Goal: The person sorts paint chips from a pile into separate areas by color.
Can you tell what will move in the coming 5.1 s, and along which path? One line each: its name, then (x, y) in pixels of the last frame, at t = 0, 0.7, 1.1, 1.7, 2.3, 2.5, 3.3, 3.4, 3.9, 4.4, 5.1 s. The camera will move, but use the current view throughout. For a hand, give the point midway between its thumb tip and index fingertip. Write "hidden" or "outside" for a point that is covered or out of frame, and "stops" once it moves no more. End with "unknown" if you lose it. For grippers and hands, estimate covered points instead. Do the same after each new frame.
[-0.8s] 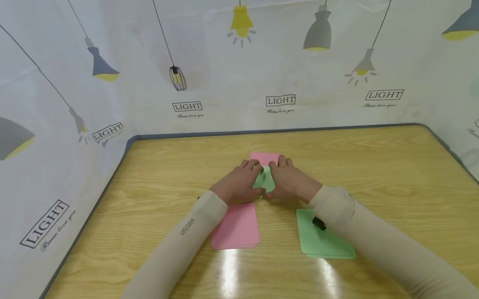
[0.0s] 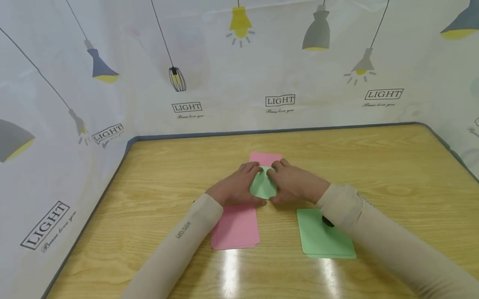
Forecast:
green paint chip: (264, 183) (273, 183) (287, 194) (320, 222) (324, 229) stops
left hand: (264, 182) (270, 187) (280, 199) (305, 226) (310, 230) (309, 228) (278, 183) (274, 176) (266, 163) (265, 168) (263, 174)
right hand: (269, 185) (277, 187) (292, 196) (319, 223) (323, 230) (323, 229) (295, 187) (290, 180) (272, 168) stops

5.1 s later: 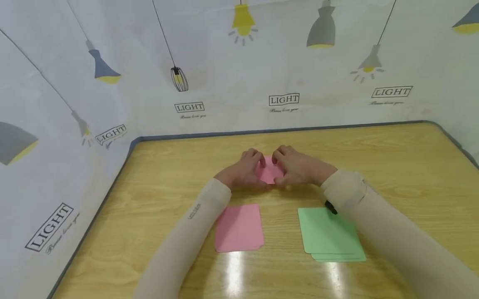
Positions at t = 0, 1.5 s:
pink paint chip: (269, 169) (243, 222)
left hand: (267, 175) (239, 226)
right hand: (273, 170) (248, 227)

